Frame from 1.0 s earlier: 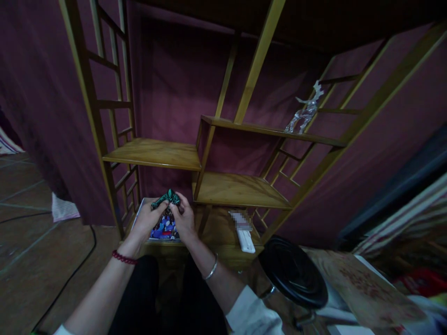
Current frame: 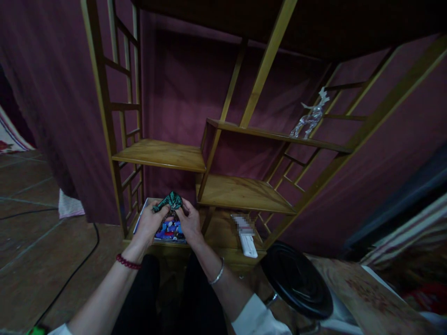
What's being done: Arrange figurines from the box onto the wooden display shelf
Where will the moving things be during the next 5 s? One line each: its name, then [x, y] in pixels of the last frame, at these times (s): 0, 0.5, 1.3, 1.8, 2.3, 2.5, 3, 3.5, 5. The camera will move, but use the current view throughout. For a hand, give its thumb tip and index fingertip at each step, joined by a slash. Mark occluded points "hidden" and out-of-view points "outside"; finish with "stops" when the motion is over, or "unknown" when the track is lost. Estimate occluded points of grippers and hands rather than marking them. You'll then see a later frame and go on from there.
green caped figurine: [172, 204] [171, 200] [193, 199] [206, 203] [219, 204] [221, 203] [226, 199] [234, 196] [301, 162]
left hand: [173, 205]/[169, 203] [172, 202]/[169, 202] [188, 206]/[187, 201] [205, 213]/[203, 205] [219, 215]/[216, 206] [222, 214]/[218, 205] [227, 207]/[222, 203] [234, 201]/[226, 200] [295, 170]/[287, 166]
right hand: [176, 207]/[176, 197] [175, 210]/[174, 198] [194, 213]/[189, 207] [208, 217]/[205, 208] [221, 218]/[217, 209] [224, 218]/[219, 209] [228, 215]/[224, 207] [237, 211]/[238, 209] [304, 182]/[303, 180]

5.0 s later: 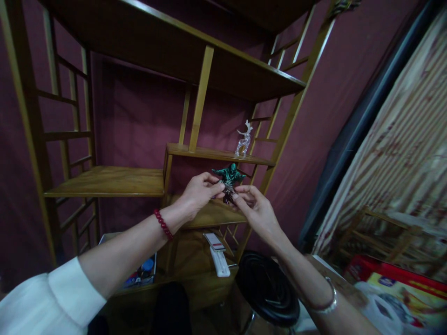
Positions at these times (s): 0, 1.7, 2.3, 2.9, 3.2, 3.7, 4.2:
green caped figurine: [230, 179] [229, 132] [226, 133] [223, 134] stops
left hand: [226, 186]/[221, 183] [224, 139]/[222, 138] [218, 142]/[218, 140] [215, 142]/[214, 140] stops
right hand: [233, 195]/[236, 193] [230, 144]/[236, 142] [227, 144]/[230, 143] [227, 146]/[228, 145] [224, 147]/[228, 146] stops

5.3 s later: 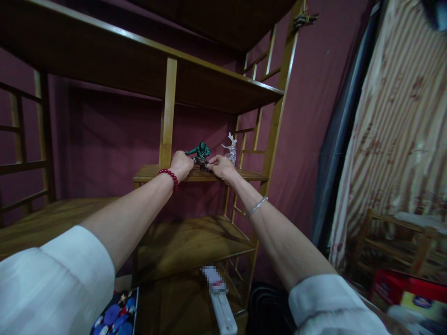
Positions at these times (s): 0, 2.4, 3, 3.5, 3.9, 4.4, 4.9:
left hand: [194, 163]/[193, 162] [194, 174]/[192, 170] [193, 174]/[193, 170] [193, 175]/[193, 170] [191, 172]/[191, 174] [198, 177]/[193, 181] [191, 176]/[195, 176]
right hand: [207, 166]/[209, 164] [228, 185]/[226, 173] [228, 184]/[223, 173] [223, 184]/[219, 174] [221, 185]/[212, 174] [212, 186]/[201, 173] [201, 183]/[188, 173]

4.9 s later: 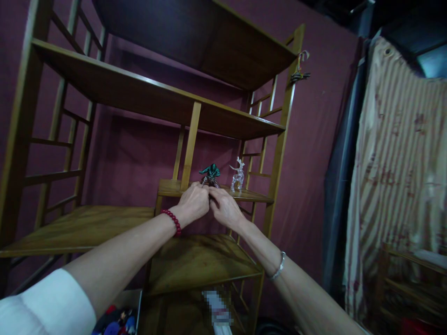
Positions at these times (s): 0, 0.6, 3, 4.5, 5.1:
left hand: [206, 195]/[208, 195] [188, 216]/[195, 213] outside outside outside
right hand: [214, 202]/[203, 192] [194, 216]/[188, 217] outside outside outside

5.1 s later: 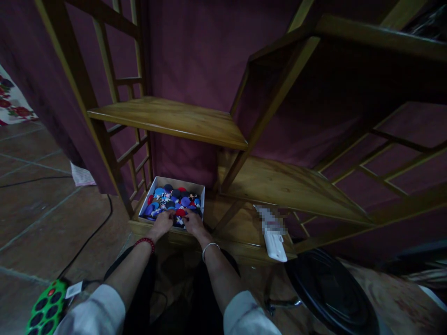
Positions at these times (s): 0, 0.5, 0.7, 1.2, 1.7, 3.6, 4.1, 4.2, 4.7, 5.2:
left hand: [171, 219]/[178, 214] [172, 215]/[176, 215] [170, 211]/[172, 212] [163, 204]/[163, 206] [167, 205]/[163, 204] unknown
right hand: [184, 219]/[182, 210] [180, 219]/[181, 208] [179, 218]/[181, 208] [176, 217]/[179, 214] [178, 214]/[179, 216] [179, 213]/[178, 212] [175, 211]/[176, 202] [175, 211]/[176, 203] [180, 208]/[177, 202] [183, 204]/[182, 199]

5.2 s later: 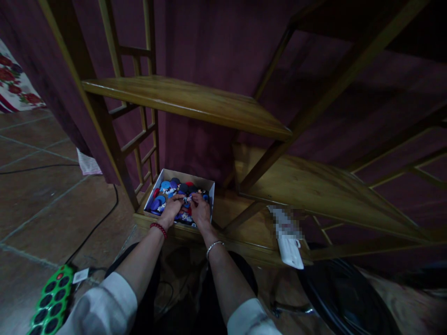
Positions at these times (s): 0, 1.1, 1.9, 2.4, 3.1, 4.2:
left hand: [184, 202]/[186, 197] [192, 201]/[192, 201] [193, 200]/[194, 203] [193, 199]/[195, 198] [182, 195]/[186, 192] [186, 196]/[188, 187]

